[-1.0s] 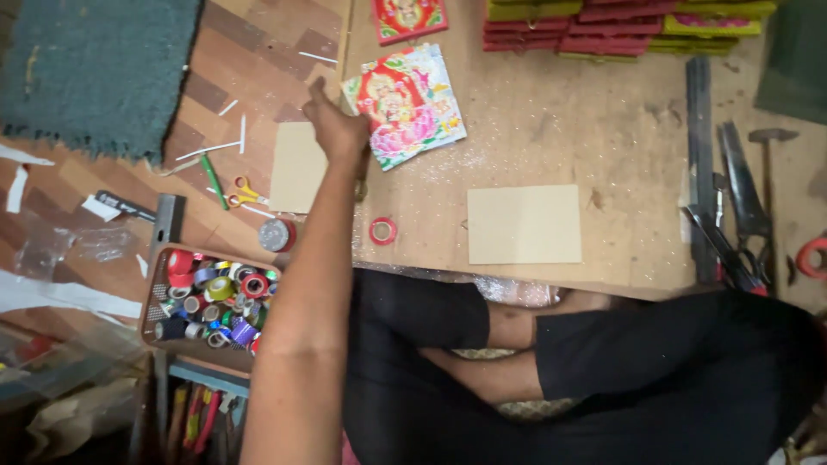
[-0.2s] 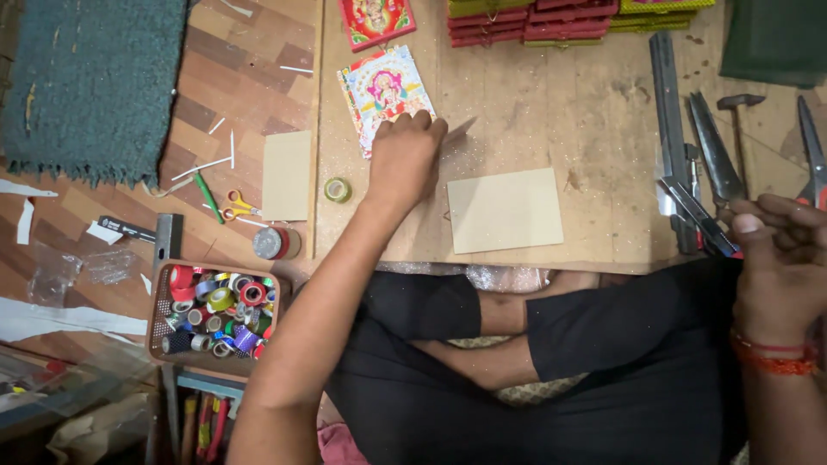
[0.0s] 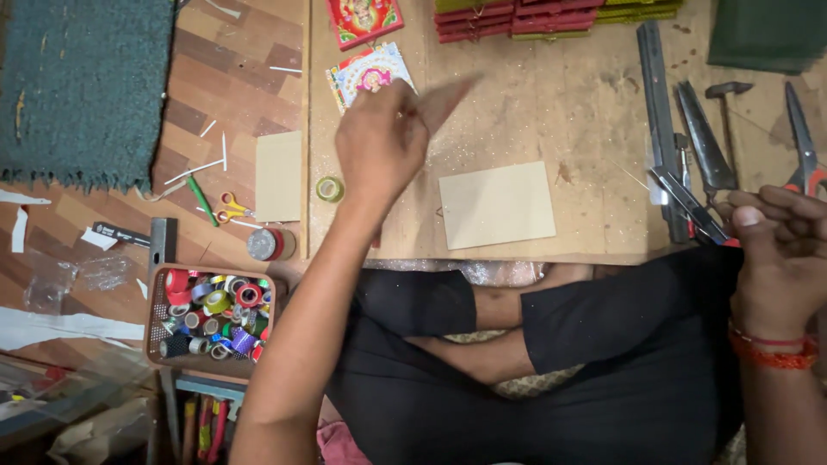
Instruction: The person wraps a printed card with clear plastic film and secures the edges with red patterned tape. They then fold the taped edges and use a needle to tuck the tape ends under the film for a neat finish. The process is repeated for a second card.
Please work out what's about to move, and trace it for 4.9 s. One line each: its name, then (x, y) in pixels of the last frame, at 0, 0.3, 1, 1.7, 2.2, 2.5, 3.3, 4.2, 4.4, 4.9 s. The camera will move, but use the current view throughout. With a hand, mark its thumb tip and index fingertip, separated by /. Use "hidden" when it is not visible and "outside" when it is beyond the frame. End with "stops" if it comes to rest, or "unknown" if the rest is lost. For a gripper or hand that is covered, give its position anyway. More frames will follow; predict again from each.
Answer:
red deity card with pink lotus print: (443, 103) (457, 152) (486, 202) (490, 202) (491, 204) (493, 210) (494, 219) (499, 225) (494, 223) (494, 219)
clear plastic sheet: (685, 200) (662, 200) (558, 204) (494, 201) (491, 204) (493, 210) (494, 220) (499, 225) (494, 223) (494, 219)
left hand: (413, 122)/(406, 110) (440, 177)/(390, 137) (467, 255)/(429, 209) (463, 253)/(445, 222) (454, 248)/(446, 220) (445, 249)/(446, 226) (450, 248)/(469, 191) (462, 189)/(463, 177) (463, 190)/(463, 173) (436, 241)/(436, 212)
right hand: (744, 212)/(769, 201) (737, 217)/(761, 202) (575, 211)/(588, 181) (528, 231)/(529, 175) (535, 245)/(512, 187) (527, 255)/(513, 203) (548, 232)/(545, 219) (527, 280)/(531, 256) stops

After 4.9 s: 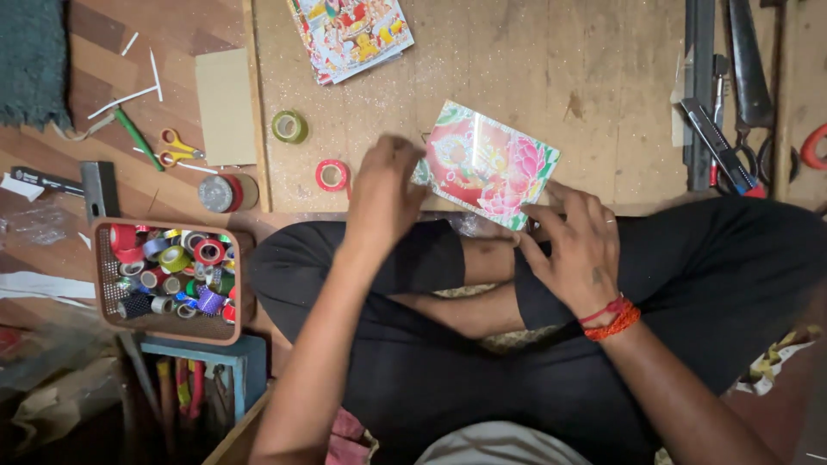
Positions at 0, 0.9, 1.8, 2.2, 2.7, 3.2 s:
red patterned tape roll: (332, 174) (332, 174) (505, 247) (525, 268) (528, 253) (521, 263)
left hand: (419, 192)/(419, 158) (430, 175)/(416, 154) (502, 271)/(489, 224) (414, 187)/(412, 189) (408, 160)/(405, 163) (408, 159)/(404, 160)
right hand: (523, 236)/(527, 210) (518, 231)/(525, 203) (509, 266)/(507, 253) (516, 275)/(519, 257) (519, 262)/(517, 234) (517, 271)/(508, 238)

